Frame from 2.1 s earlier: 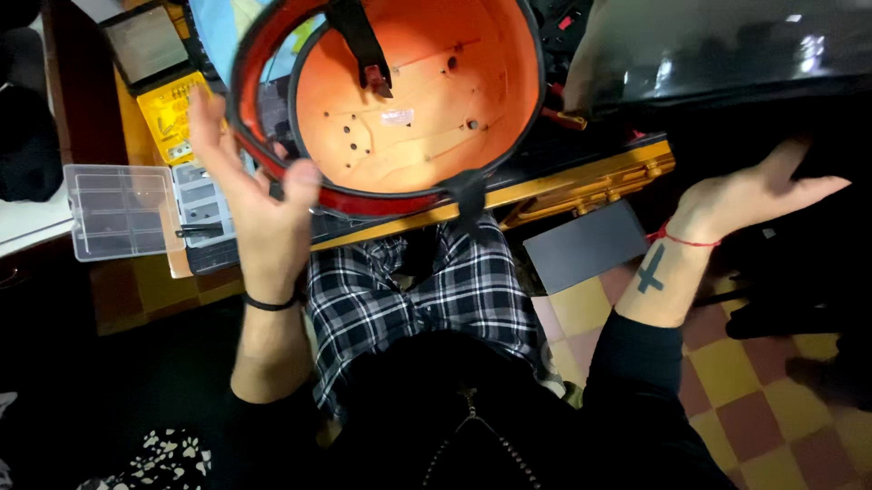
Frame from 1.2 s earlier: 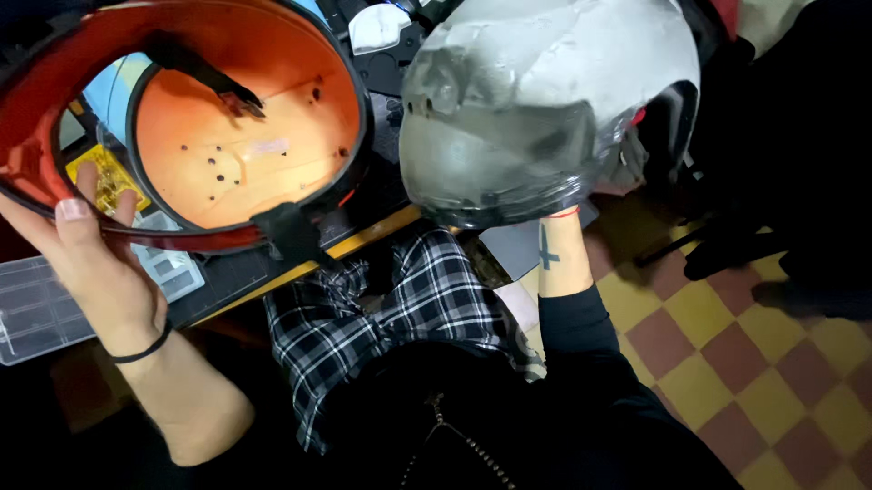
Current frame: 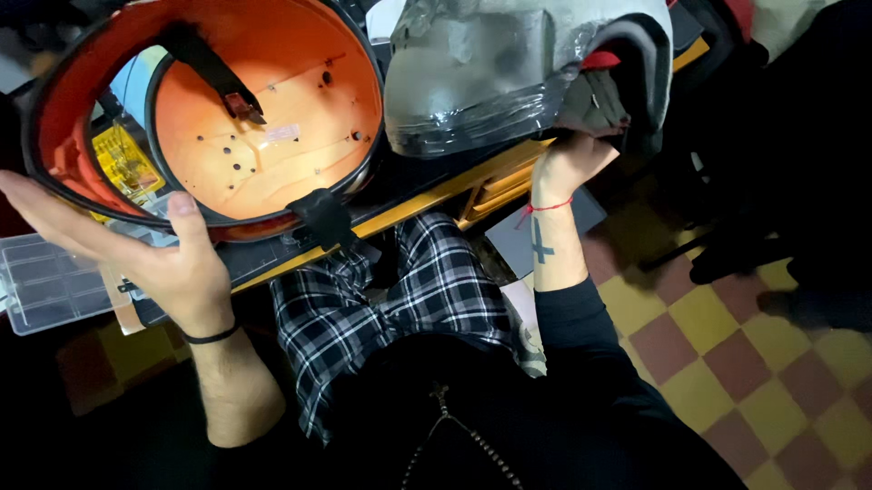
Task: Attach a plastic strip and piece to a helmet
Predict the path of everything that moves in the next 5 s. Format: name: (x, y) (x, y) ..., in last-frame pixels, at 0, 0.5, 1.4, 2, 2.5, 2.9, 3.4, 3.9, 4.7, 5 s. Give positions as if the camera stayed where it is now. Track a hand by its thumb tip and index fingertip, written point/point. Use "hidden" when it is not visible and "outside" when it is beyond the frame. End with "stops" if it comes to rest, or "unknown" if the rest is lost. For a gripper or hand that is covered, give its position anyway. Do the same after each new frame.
gray foam helmet liner: (525, 68) (642, 39) (552, 88) (578, 97) (668, 85) (724, 84) (693, 80) (644, 73) (633, 77) (551, 76)
small red and yellow screwdriver: (485, 109) (485, 109) (485, 109) (485, 109) (485, 109) (485, 109) (445, 124) (403, 139) (412, 160) (412, 160)
left hand: (183, 193)/(14, 187) (180, 245)/(37, 251) (589, 201)/(554, 135) (546, 189)/(544, 130) (464, 169)/(467, 160) (483, 153)/(477, 114) (479, 145)/(485, 134) (430, 168)/(436, 147) (465, 205)/(481, 179) (456, 211)/(486, 199)
right hand: (593, 102)/(625, 85) (681, 98)/(709, 103) (572, 189)/(639, 172) (613, 174)/(571, 149) (684, 135)/(667, 98) (711, 143)/(698, 120) (687, 144)/(675, 122) (660, 133)/(635, 105) (646, 137)/(619, 113) (590, 130)/(572, 102)

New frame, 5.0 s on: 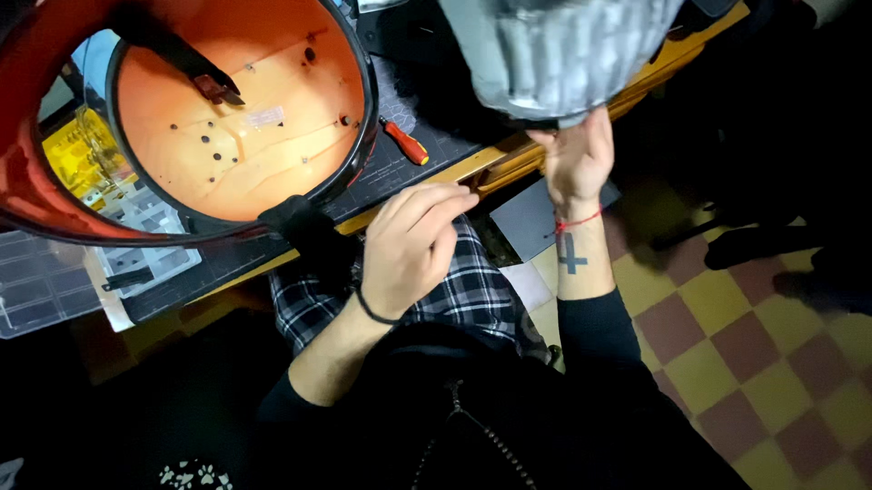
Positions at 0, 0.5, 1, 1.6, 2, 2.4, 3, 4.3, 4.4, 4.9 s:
red helmet shell with orange interior: (184, 112) (184, 112) (184, 112) (218, 126) (259, 141) (292, 153) (311, 171) (275, 155) (271, 155) (229, 149)
gray foam helmet liner: (559, 52) (477, 45) (458, 43) (447, 51) stops
left hand: (447, 208)/(480, 196) (158, 319)/(195, 284) (70, 304)/(66, 296) (61, 224)/outside (127, 255)/(24, 195) (137, 290)/(34, 227) (195, 322)/(71, 272) (155, 278)/(30, 225) (139, 271)/(17, 215) (3, 269)/outside
right hand: (603, 110)/(584, 76) (539, 99)/(530, 71) (525, 101)/(516, 75) (558, 112)/(571, 91) (520, 105)/(526, 89) (414, 175)/(426, 124) (396, 189)/(408, 136) (397, 188)/(364, 178) (381, 201)/(361, 194) (338, 210)/(336, 210)

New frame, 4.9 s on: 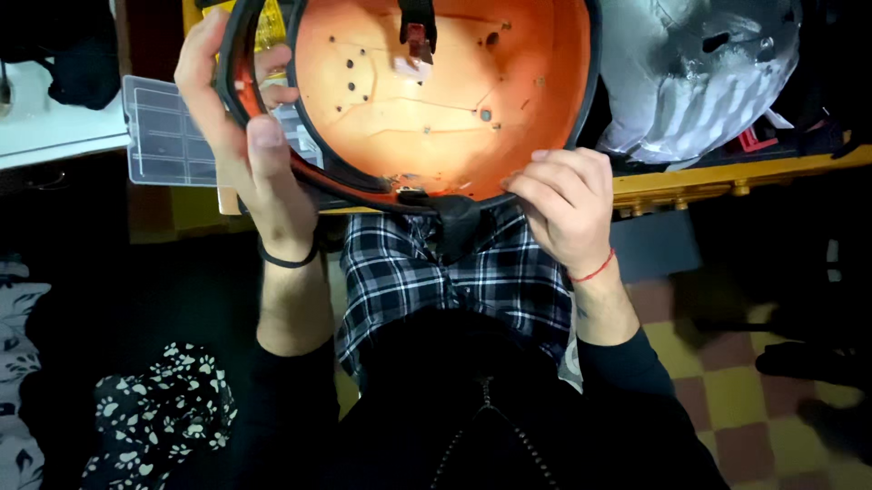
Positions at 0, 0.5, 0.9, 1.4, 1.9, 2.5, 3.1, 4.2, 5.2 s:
red helmet shell with orange interior: (416, 82) (424, 81) (436, 91) (446, 95) (443, 115) (424, 125) (417, 128) (405, 72) (417, 59)
thin white plastic strip with black end piece: (517, 119) (517, 119) (517, 119) (517, 119) (517, 119) (517, 119) (502, 137) (535, 120) (605, 86)
left hand: (263, 130)/(222, 30) (279, 158)/(237, 70) (292, 194)/(250, 100) (305, 219)/(266, 123) (343, 260)/(288, 143) (341, 273)/(295, 176) (321, 260)/(279, 168) (276, 123)/(227, 28) (315, 109)/(242, 10)
right hand: (517, 185)/(509, 183) (566, 175)/(535, 176) (582, 183)/(546, 172) (565, 178)/(609, 133) (530, 193)/(575, 152) (506, 190)/(502, 179) (463, 186)/(461, 186) (440, 227)/(428, 231) (548, 172)/(531, 177)

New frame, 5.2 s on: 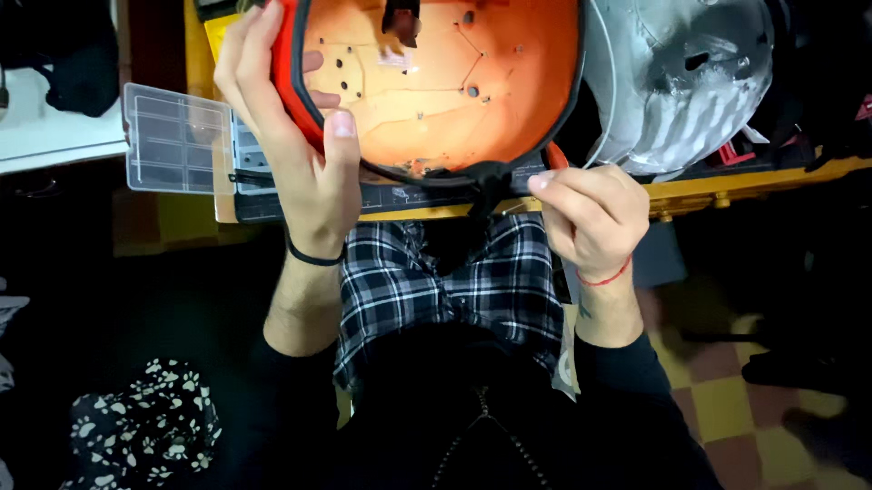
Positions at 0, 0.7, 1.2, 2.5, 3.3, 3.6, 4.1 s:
red helmet shell with orange interior: (429, 68) (433, 88) (432, 92) (429, 94) (441, 95) (455, 89) (432, 68)
thin white plastic strip with black end piece: (609, 95) (600, 95) (589, 81) (519, 191) (645, 123) (679, 119) (677, 69)
left hand: (337, 110)/(271, 15) (300, 137)/(267, 37) (297, 156)/(272, 49) (310, 158)/(277, 56) (323, 160)/(286, 55) (342, 145)/(303, 44) (309, 106)/(252, 30)
right hand: (552, 177)/(536, 182) (444, 186)/(452, 180) (406, 186)/(412, 187) (496, 14)/(526, 9) (450, 144)/(450, 125) (463, 108)/(470, 90) (459, 106)/(458, 88)

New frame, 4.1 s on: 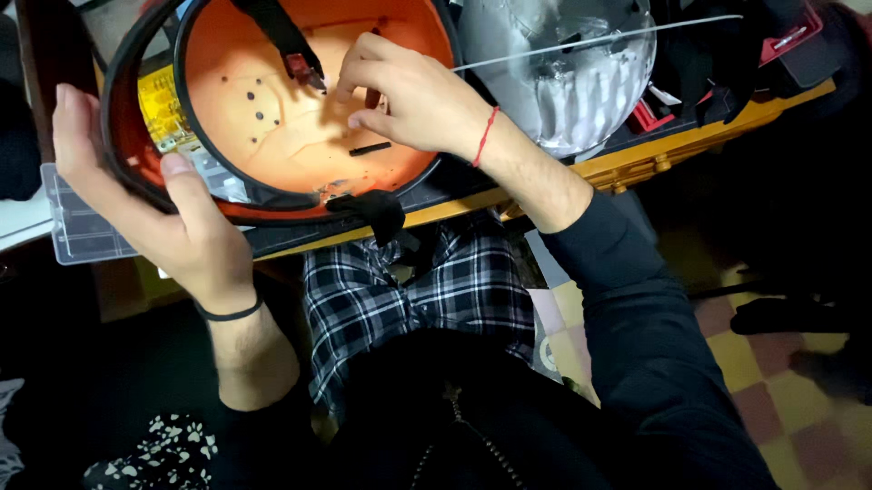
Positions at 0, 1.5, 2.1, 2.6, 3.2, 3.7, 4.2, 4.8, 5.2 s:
red helmet shell with orange interior: (286, 98) (284, 87) (282, 103) (278, 118) (278, 123) (285, 128) (278, 124) stops
thin white plastic strip with black end piece: (545, 50) (475, 59) (534, 32) (562, 71) (564, 125) (555, 132) (529, 138) (530, 124) (522, 126)
left hand: (167, 159)/(68, 102) (167, 161)/(97, 107) (160, 175)/(84, 119) (124, 187)/(77, 122) (112, 158)/(67, 90) (144, 161)/(69, 98) (131, 169)/(61, 111) (127, 232)/(15, 175) (255, 272)/(280, 255)
right hand: (354, 123)/(346, 106) (492, 8)/(492, 12) outside/(551, 3) (613, 10)/(574, 14) (538, 122)/(517, 133) (515, 134)/(504, 149) (477, 150)/(465, 161) (446, 154)/(436, 166) (441, 158)/(426, 164)

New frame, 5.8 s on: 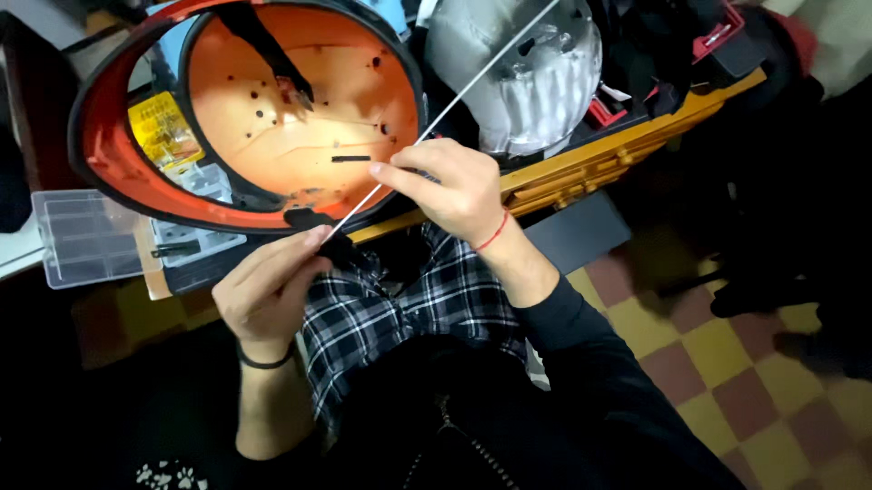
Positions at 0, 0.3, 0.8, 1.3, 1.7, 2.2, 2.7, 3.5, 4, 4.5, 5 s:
thin white plastic strip with black end piece: (443, 114) (420, 119) (377, 155) (331, 198) (333, 253) (356, 282) (362, 280) (366, 281) (368, 282) (359, 268) (364, 267)
left hand: (338, 250)/(327, 237) (303, 245)/(299, 245) (189, 260)/(206, 275) (124, 298)/(87, 268) (112, 267)/(93, 222) (251, 228)/(239, 207) (350, 235)/(332, 212) (372, 231)/(378, 223) (339, 216)/(326, 199) (358, 229)/(324, 184) (325, 214)/(325, 200)
right hand: (398, 171)/(375, 170) (389, 160)/(371, 160) (455, 79)/(442, 77) (514, 71)/(492, 49) (450, 99)/(471, 93) (401, 183)/(409, 168) (380, 223)/(386, 213) (381, 220)/(383, 216) (389, 222)/(384, 212) (407, 200)/(402, 190) (403, 206)/(399, 199)

